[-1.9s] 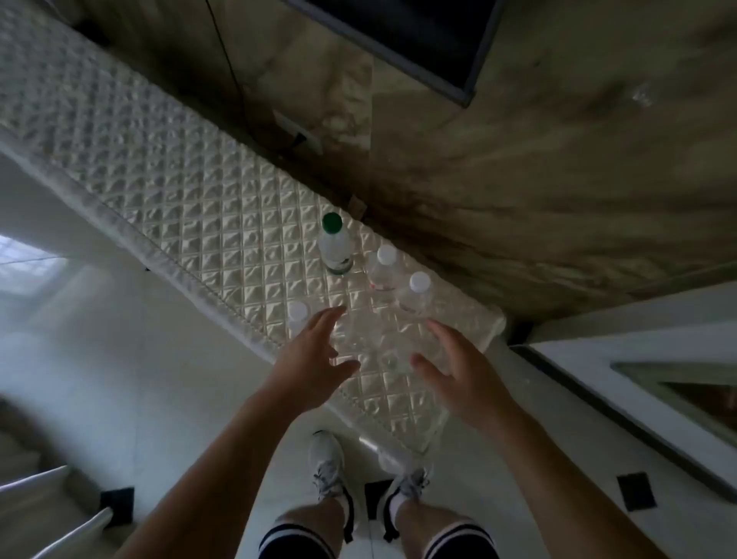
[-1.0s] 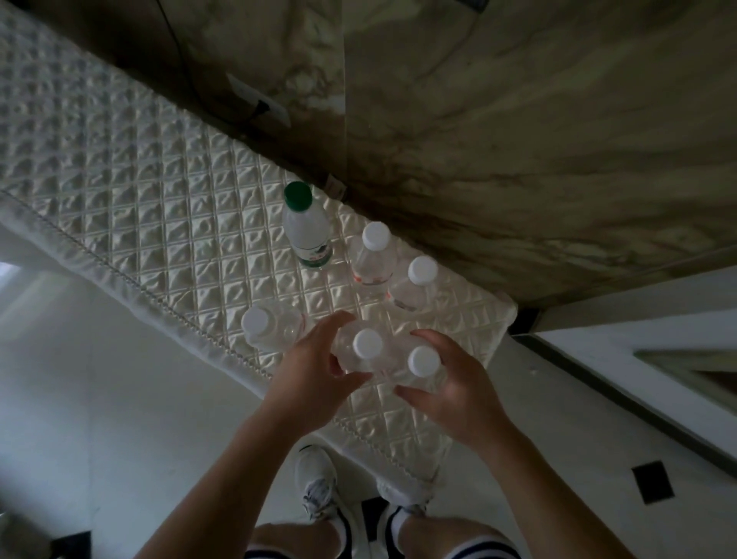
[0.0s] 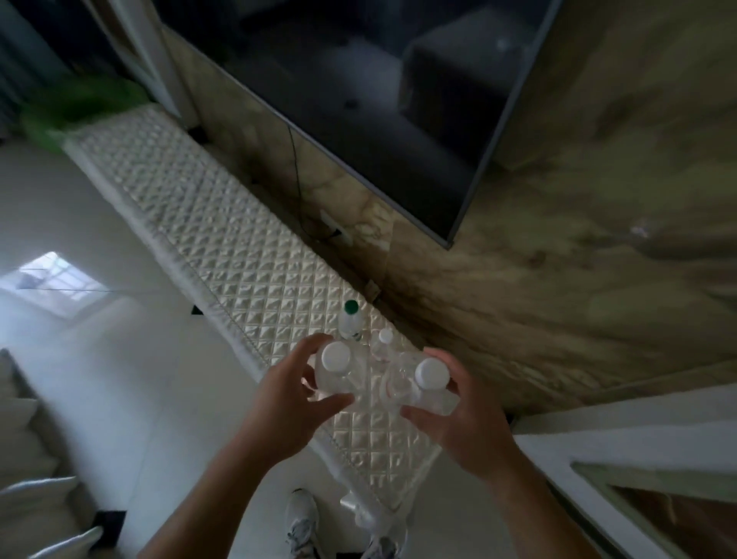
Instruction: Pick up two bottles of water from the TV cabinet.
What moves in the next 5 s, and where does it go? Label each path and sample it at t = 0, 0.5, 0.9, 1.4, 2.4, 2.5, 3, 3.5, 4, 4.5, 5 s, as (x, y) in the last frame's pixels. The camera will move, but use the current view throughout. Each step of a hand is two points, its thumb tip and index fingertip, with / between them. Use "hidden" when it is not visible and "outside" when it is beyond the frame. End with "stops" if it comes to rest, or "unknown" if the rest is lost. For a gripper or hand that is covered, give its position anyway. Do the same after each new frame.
clear water bottle with white cap: (340, 369) (140, 393) outside outside outside outside outside outside outside outside outside
clear water bottle with white cap: (419, 384) (255, 382) outside outside outside outside outside outside outside outside outside
left hand: (352, 402)/(336, 340) (178, 430)/(128, 360) outside outside outside outside outside outside outside outside outside
right hand: (399, 413)/(418, 354) (239, 433)/(252, 346) outside outside outside outside outside outside outside outside outside

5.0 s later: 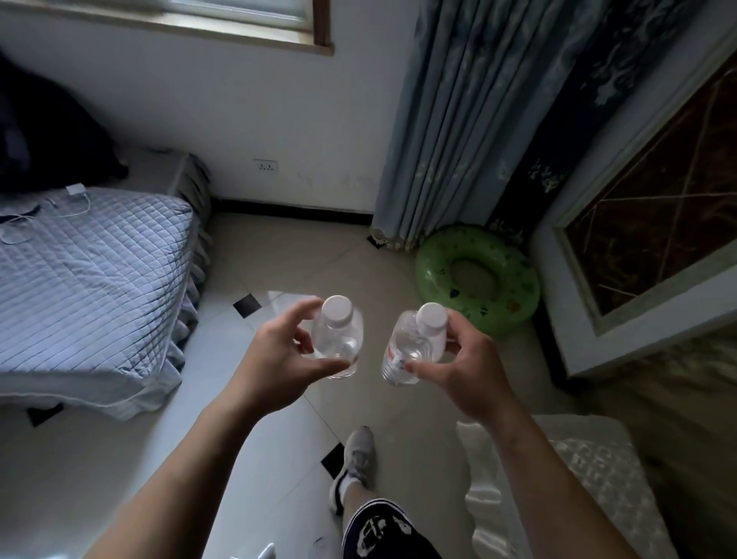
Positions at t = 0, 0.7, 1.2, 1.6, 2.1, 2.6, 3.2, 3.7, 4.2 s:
clear water bottle with white cap: (337, 333) (284, 158) (229, 92) (219, 66) (233, 68) (235, 107) (248, 178) (252, 203) (252, 210)
clear water bottle with white cap: (416, 342) (343, 156) (273, 98) (256, 64) (259, 66) (259, 111) (266, 182) (270, 204) (269, 209)
left hand: (349, 364)/(331, 305) (297, 174)/(278, 144) (237, 103)/(226, 80) (226, 75)/(217, 55) (237, 73)/(231, 57) (238, 112)/(233, 100) (250, 182)/(248, 172) (254, 209)/(253, 198) (252, 215)/(251, 204)
right hand: (403, 365)/(419, 318) (339, 173)/(345, 143) (270, 114)/(274, 89) (254, 79)/(257, 53) (256, 72)/(260, 58) (256, 118)/(260, 106) (259, 187)/(266, 177) (265, 209)/(270, 200) (264, 214)/(269, 205)

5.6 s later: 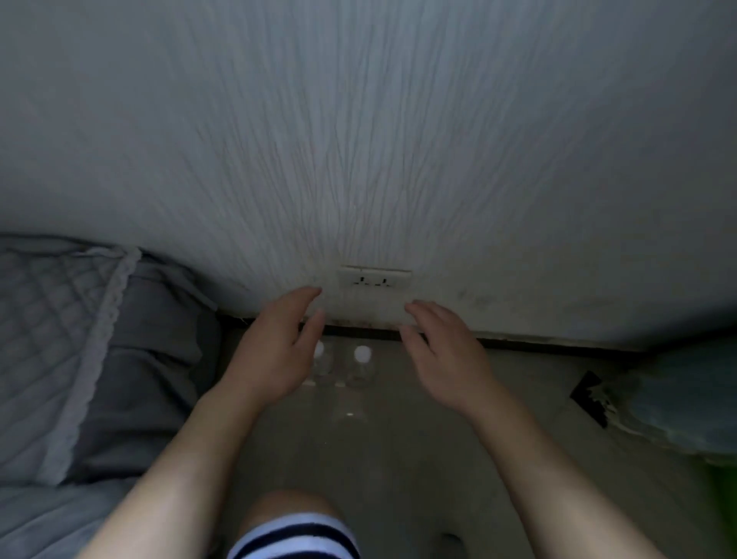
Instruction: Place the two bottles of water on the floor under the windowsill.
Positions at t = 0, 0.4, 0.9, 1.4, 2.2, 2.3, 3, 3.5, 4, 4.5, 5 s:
left hand: (321, 313)/(319, 287) (335, 198)/(333, 190) unknown
right hand: (406, 324)/(406, 304) (581, 251)/(541, 218) unknown

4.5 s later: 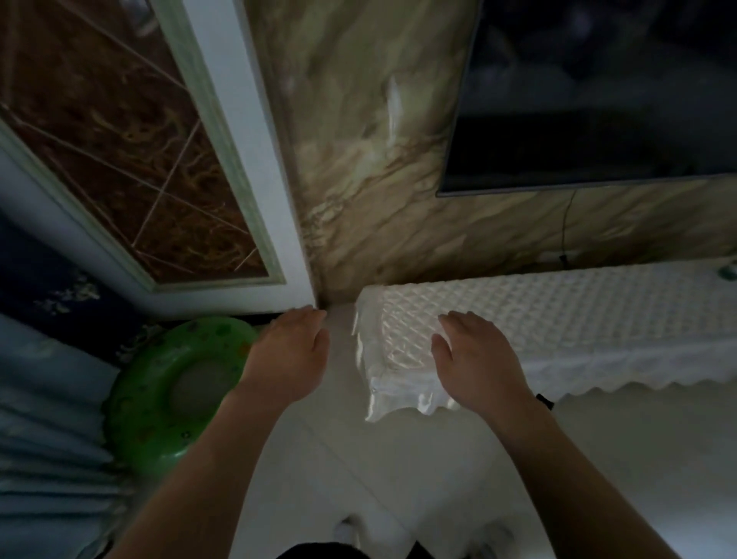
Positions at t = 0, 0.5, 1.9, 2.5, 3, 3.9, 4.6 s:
left hand: (323, 327)/(321, 315) (540, 312)/(522, 295) outside outside outside outside outside
right hand: (437, 335)/(442, 326) (649, 316)/(636, 311) outside outside outside outside outside

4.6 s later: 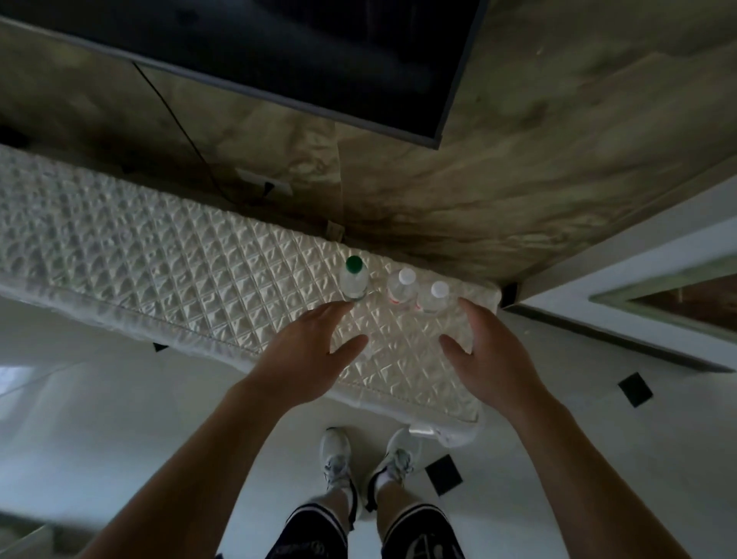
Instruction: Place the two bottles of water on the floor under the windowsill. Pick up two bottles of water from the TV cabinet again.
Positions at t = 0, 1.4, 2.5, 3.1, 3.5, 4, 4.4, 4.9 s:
clear water bottle with white cap: hidden (357, 332) (204, 325) hidden hidden hidden hidden hidden
left hand: (365, 334)/(355, 295) (366, 354)/(362, 312) (254, 391)/(208, 262) unknown
right hand: (439, 333)/(458, 291) (427, 308)/(441, 280) (397, 362)/(451, 232) unknown

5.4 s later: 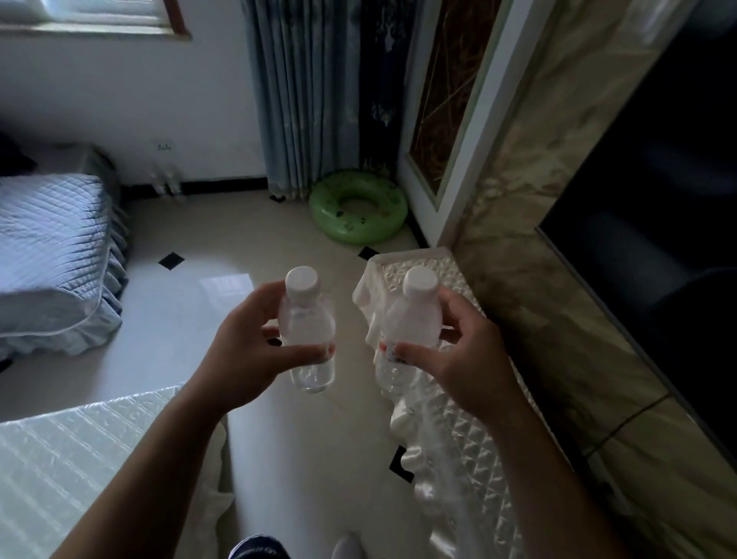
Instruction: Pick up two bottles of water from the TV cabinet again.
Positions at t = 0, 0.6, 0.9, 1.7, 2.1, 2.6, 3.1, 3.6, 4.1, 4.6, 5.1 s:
clear water bottle with white cap: (307, 328) (214, 178) (187, 132) (164, 53) (123, 29) (94, 11) (116, 16) (133, 52) (167, 124) (190, 168) (193, 180)
clear water bottle with white cap: (408, 330) (282, 180) (248, 134) (209, 59) (167, 40) (134, 21) (143, 20) (157, 56) (188, 129) (208, 170) (208, 178)
left hand: (331, 353)/(312, 291) (229, 195)/(220, 154) (200, 147)/(193, 112) (175, 62)/(164, 40) (131, 34)/(125, 19) (101, 16)/(96, 1) (121, 20)/(117, 10) (138, 57)/(134, 47) (172, 127)/(170, 119) (193, 171)/(190, 164) (196, 183)/(194, 176)
right hand: (389, 351)/(415, 292) (269, 193)/(291, 157) (236, 145)/(256, 114) (202, 67)/(212, 46) (161, 47)/(169, 30) (129, 25)/(139, 12) (141, 26)/(144, 12) (154, 60)/(159, 51) (182, 131)/(190, 126) (203, 171)/(209, 167) (204, 181)/(209, 175)

